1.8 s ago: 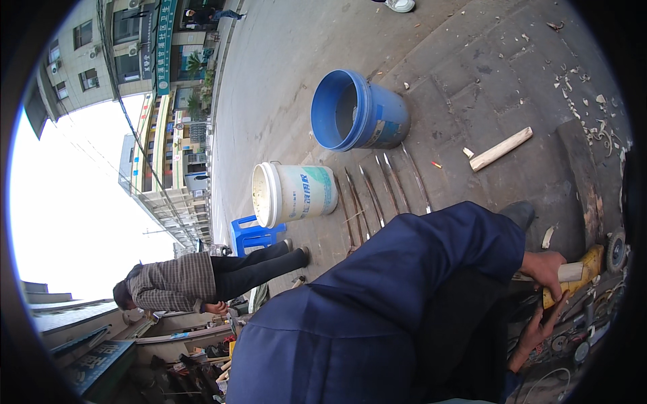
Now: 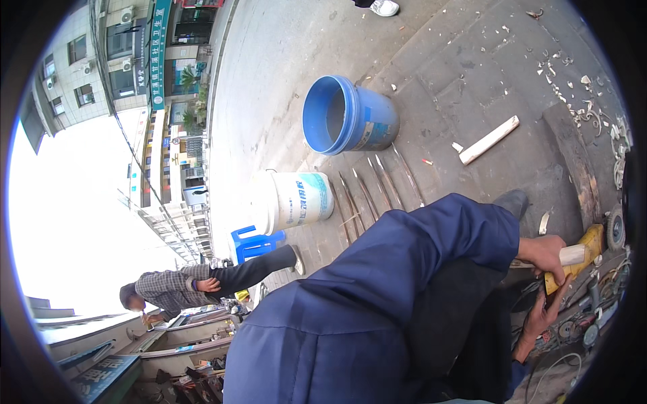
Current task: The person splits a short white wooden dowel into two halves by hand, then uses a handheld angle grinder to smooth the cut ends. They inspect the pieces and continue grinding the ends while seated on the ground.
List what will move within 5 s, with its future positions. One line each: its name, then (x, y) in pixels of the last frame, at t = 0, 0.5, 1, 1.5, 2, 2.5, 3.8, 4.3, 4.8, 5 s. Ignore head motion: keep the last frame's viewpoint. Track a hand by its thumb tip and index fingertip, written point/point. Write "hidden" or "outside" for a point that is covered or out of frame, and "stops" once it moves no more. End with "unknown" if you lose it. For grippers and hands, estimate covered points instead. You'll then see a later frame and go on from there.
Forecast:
yellow angle grinder: (585, 249) (585, 232) stops
tapered white wooden dowel: (559, 257) (558, 240) (558, 241) (558, 241) (559, 243) (559, 244) (544, 236) (540, 231) stops
left hand: (557, 281)/(557, 265) (556, 268)/(555, 250) (556, 267)/(555, 249) (557, 268)/(556, 250) (556, 270)/(556, 252) (556, 272)/(556, 253) (551, 258)/(554, 248) (559, 241)/(551, 228) (557, 236)/(549, 226) (557, 239)/(548, 231)

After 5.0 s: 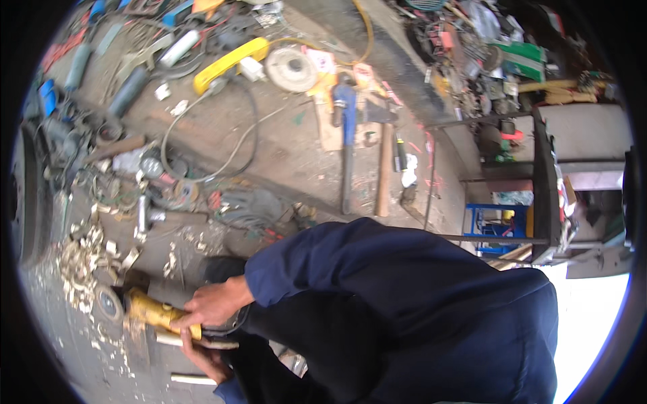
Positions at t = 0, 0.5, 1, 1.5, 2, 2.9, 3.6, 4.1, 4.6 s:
yellow angle grinder: (147, 310) (150, 308) (149, 306) (150, 306) (152, 309) (137, 233) (180, 268) (183, 270) (181, 279)
tapered white wooden dowel: (194, 342) (190, 335) (190, 332) (190, 331) (189, 335) (167, 345) (169, 336) (166, 336) (172, 337)
left hand: (179, 329)/(185, 317) (190, 319)/(190, 313) (189, 317)/(190, 311) (190, 318)/(190, 311) (190, 320)/(189, 314) (172, 341)/(166, 343) (173, 332)/(166, 335) (173, 332)/(166, 335) (181, 335)/(170, 337)
right hand: (201, 320)/(175, 323) (212, 315)/(176, 320) (211, 316)/(175, 318) (209, 315)/(175, 320) (213, 320)/(177, 319) (124, 238)/(131, 238) (190, 285)/(178, 253) (197, 286)/(180, 252) (195, 293)/(177, 264)

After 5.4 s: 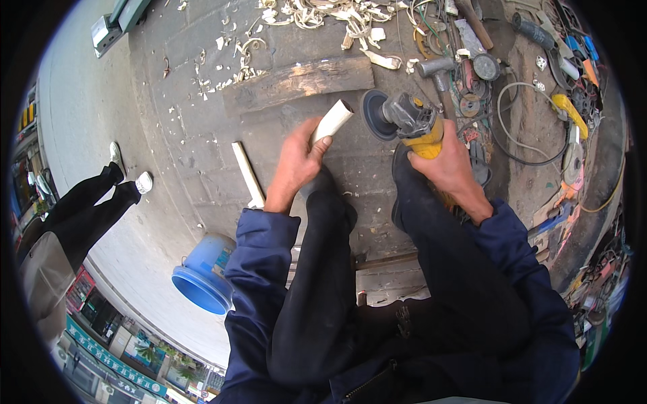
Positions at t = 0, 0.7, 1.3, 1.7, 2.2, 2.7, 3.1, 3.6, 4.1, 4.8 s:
yellow angle grinder: (423, 133) (413, 133) (415, 134) (407, 132) (410, 136) (409, 139) (405, 137) (461, 133) (536, 168) (563, 309)
tapered white wooden dowel: (321, 133) (324, 137) (322, 139) (322, 139) (323, 145) (320, 148) (317, 154) (275, 152) (307, 172) (307, 172)
left hand: (331, 139)/(326, 122) (325, 135)/(330, 133) (318, 133)/(326, 136) (323, 134)/(326, 139) (317, 133)/(330, 139) (311, 129)/(322, 138) (312, 132)/(324, 144) (282, 150)/(269, 151) (296, 167)/(283, 146) (509, 349)/(524, 333)
right hand: (415, 151)/(436, 126) (408, 154)/(429, 125) (409, 152)/(430, 126) (403, 152)/(423, 123) (403, 154)/(423, 127) (402, 157)/(421, 128) (398, 157)/(416, 126) (451, 130)/(449, 124) (552, 152)/(524, 150) (584, 287)/(574, 282)

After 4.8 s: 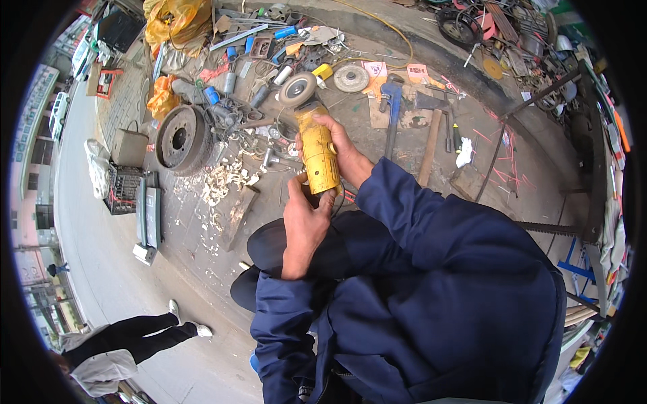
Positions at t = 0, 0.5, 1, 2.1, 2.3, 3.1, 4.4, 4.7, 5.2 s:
yellow angle grinder: (315, 139) (344, 125) (358, 123) (352, 116) (350, 116) stops
left hand: (331, 191)/(308, 178) (346, 162)/(348, 167) (310, 183)/(305, 174) (204, 271)/(202, 268) (206, 270)/(204, 267) (207, 268)/(206, 266) (169, 229)/(175, 218) (190, 270)/(191, 252) (275, 322)/(272, 319)
right hand: (317, 115)/(299, 133) (337, 111)/(321, 127) (345, 129)/(348, 130) (349, 113)/(354, 126) (348, 112)/(353, 126) (347, 113)/(353, 124) (149, 237)/(152, 249) (195, 235)/(202, 229) (218, 212)/(224, 211)

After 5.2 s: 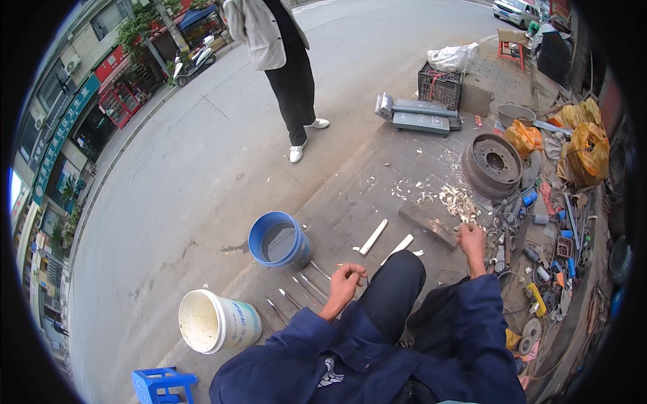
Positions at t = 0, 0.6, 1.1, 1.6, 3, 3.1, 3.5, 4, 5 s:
tapered white wooden dowel: (399, 247) (399, 247) (399, 247) (399, 247) (362, 223) (359, 219) (319, 221) (293, 254) (307, 255)
white wooden dowel with a rough end: (373, 236) (373, 236) (373, 236) (373, 236) (370, 220) (366, 216) (338, 216) (319, 253) (330, 255)
left hand: (357, 273)/(361, 271) (374, 293)/(381, 292) (369, 254)/(367, 244) (352, 279)/(348, 273) (375, 236)/(371, 239) (372, 232)/(370, 235) (346, 231)/(347, 234) (317, 256)/(327, 251) (333, 260)/(341, 255)
right hand: (461, 225)/(459, 229) (430, 208)/(428, 209) (419, 205)/(419, 207) (437, 198)/(438, 196) (426, 215)/(428, 211) (418, 216)/(421, 210) (353, 249)/(352, 242) (353, 273)/(339, 278) (355, 280)/(353, 287)

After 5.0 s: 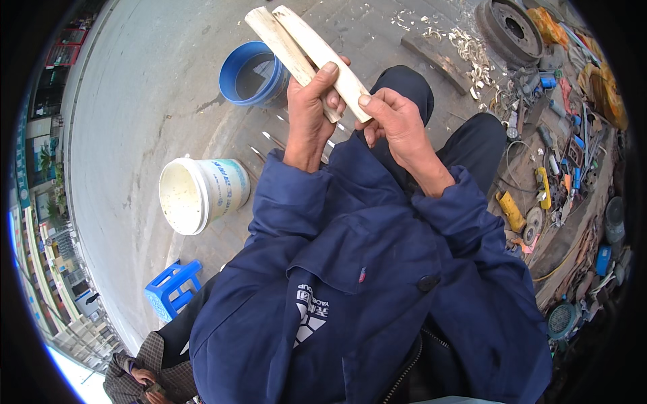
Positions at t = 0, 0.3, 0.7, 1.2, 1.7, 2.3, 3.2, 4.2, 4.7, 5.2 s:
tapered white wooden dowel: (290, 59) (306, 63) (322, 64) (335, 69) (362, 84) (383, 115) (346, 96) (351, 92) (373, 119) (413, 90)
white wooden dowel with a rough end: (326, 62) (340, 69) (356, 66) (366, 68) (392, 93) (428, 64) (398, 118) (419, 85) (393, 82) (427, 100)
left hand: (332, 64)/(342, 60) (346, 70)/(356, 69) (347, 68)/(365, 63) (349, 78)/(374, 59) (383, 103)/(395, 88) (369, 135)/(398, 131) (333, 74)/(353, 80) (333, 72)/(369, 77) (367, 102)/(387, 106) (411, 80)/(421, 90)
right hand: (366, 96)/(361, 108) (382, 83)/(359, 110) (379, 95)/(367, 109) (388, 104)/(372, 106) (396, 90)/(378, 103) (417, 66)/(413, 73) (376, 135)/(377, 120) (411, 98)/(416, 75) (413, 101)/(419, 74) (430, 104)/(423, 97)

